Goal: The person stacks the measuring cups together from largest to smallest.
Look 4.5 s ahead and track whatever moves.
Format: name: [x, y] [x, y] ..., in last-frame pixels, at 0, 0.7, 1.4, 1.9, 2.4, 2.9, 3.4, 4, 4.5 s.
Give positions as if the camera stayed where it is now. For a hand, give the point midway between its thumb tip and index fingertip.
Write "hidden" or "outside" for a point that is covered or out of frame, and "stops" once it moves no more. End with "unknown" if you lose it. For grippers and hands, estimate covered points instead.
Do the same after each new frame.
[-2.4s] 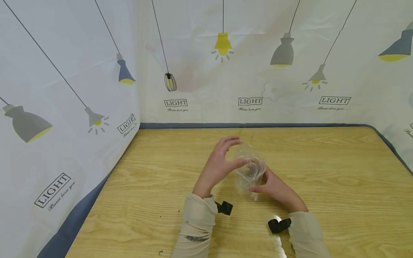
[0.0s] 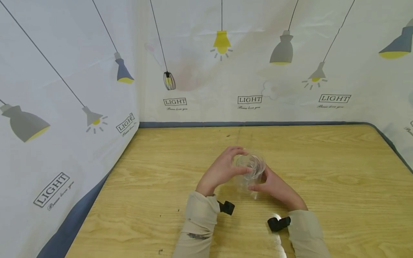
small clear plastic measuring cup: [245, 165] [246, 165] [248, 165] [249, 165] [249, 166] [250, 166] stops
left hand: [248, 158] [249, 161] [249, 163] [249, 164] [247, 165] stops

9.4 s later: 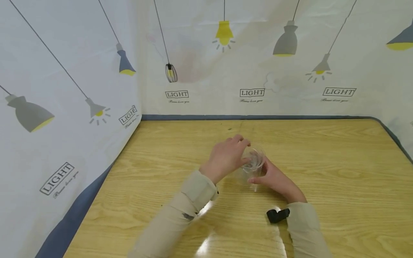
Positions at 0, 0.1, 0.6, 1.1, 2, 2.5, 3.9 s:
left hand: [247, 152] [248, 150] [248, 145] [243, 142] [239, 143] stops

